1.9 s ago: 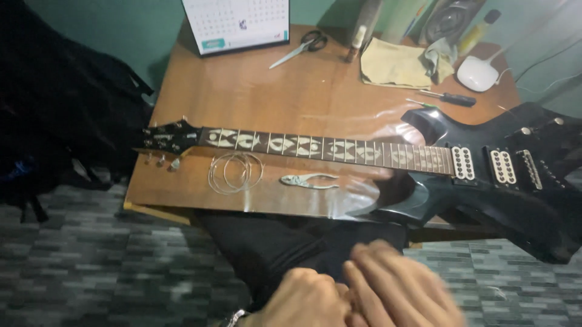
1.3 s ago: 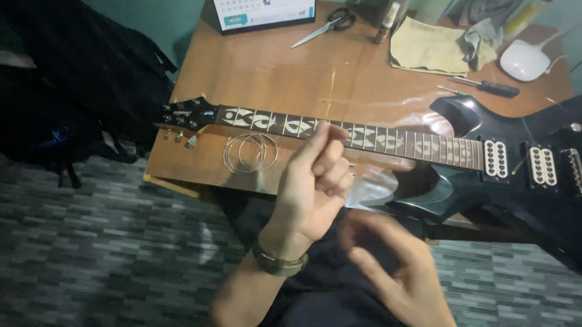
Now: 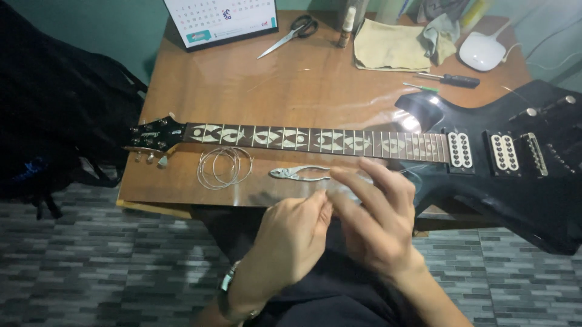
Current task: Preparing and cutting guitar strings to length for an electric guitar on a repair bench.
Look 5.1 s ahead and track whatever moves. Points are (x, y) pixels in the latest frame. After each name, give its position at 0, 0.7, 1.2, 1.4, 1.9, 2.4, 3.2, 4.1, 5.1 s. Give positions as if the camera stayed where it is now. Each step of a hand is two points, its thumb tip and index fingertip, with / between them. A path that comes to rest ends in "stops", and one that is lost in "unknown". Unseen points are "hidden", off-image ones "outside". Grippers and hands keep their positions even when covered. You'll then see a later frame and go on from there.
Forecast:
thin metal guitar string: (329, 189) (345, 207) (361, 220) (362, 219) (345, 210) (350, 199) (353, 217) (350, 213) (344, 204)
left hand: (329, 204)/(319, 217) (327, 187)/(339, 184) (339, 218)/(357, 224) (348, 224)/(357, 222) (340, 199)/(340, 220) (334, 206)/(343, 194) (342, 224)/(350, 225) (337, 214)/(321, 209) (326, 203)/(320, 205)
right hand: (340, 210)/(333, 196) (354, 200)/(342, 185) (371, 217)/(367, 220) (375, 214)/(368, 221) (356, 207)/(352, 205) (361, 201)/(358, 200) (360, 215)/(356, 227) (370, 209)/(365, 221) (384, 204)/(357, 203)

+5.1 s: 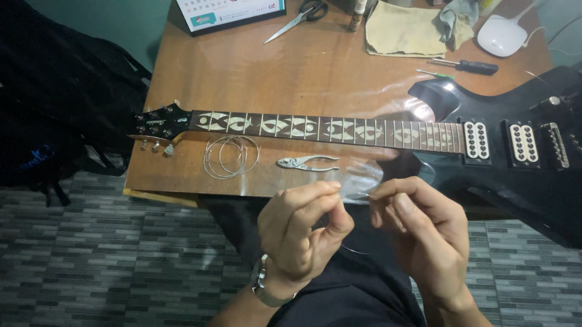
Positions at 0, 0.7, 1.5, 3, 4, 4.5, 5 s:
thin metal guitar string: (360, 198) (357, 196) (355, 217) (366, 232) (355, 230) (361, 222) (371, 233)
left hand: (341, 197)/(335, 198) (334, 200)/(331, 198) (348, 215)/(343, 220) (361, 245)/(356, 238) (353, 238)/(346, 228) (347, 219)/(342, 229) (363, 238)/(359, 237)
right hand: (403, 198)/(373, 197) (374, 187)/(384, 174) (365, 214)/(367, 220) (377, 229)/(375, 237) (364, 226)/(362, 236) (367, 228)/(370, 224) (378, 235)/(381, 231)

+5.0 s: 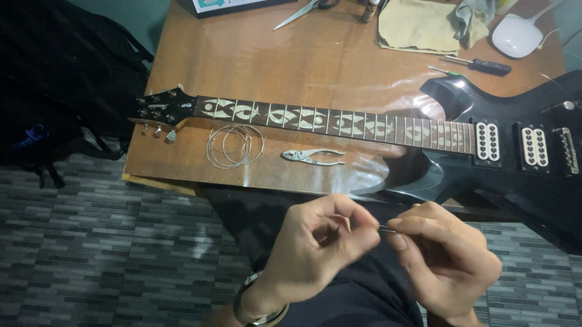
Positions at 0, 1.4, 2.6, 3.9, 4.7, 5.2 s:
thin metal guitar string: (385, 230) (390, 221) (384, 223) (384, 234) (377, 207) (369, 199)
left hand: (376, 234)/(371, 234) (379, 225)/(386, 218) (378, 227)/(372, 227) (370, 237)/(377, 246) (366, 206)/(357, 215) (358, 196)/(354, 210)
right hand: (391, 232)/(394, 228) (397, 228)/(400, 222) (390, 227)/(388, 227) (399, 234)/(397, 238) (420, 212)/(388, 198) (380, 199)/(381, 199)

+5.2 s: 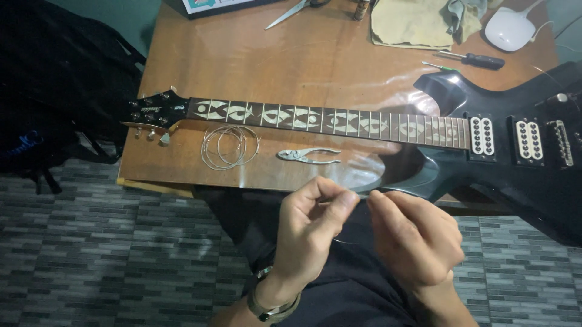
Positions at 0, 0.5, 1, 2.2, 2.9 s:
thin metal guitar string: (363, 198) (378, 219) (359, 214) (361, 211) (362, 208)
left hand: (352, 195)/(349, 209) (376, 225)/(373, 216) (354, 208)/(340, 231) (351, 212)/(346, 216) (358, 207)/(346, 222)
right hand: (374, 197)/(375, 197) (391, 213)/(385, 227) (366, 219)/(366, 213) (379, 211)/(373, 217) (367, 213)/(365, 213)

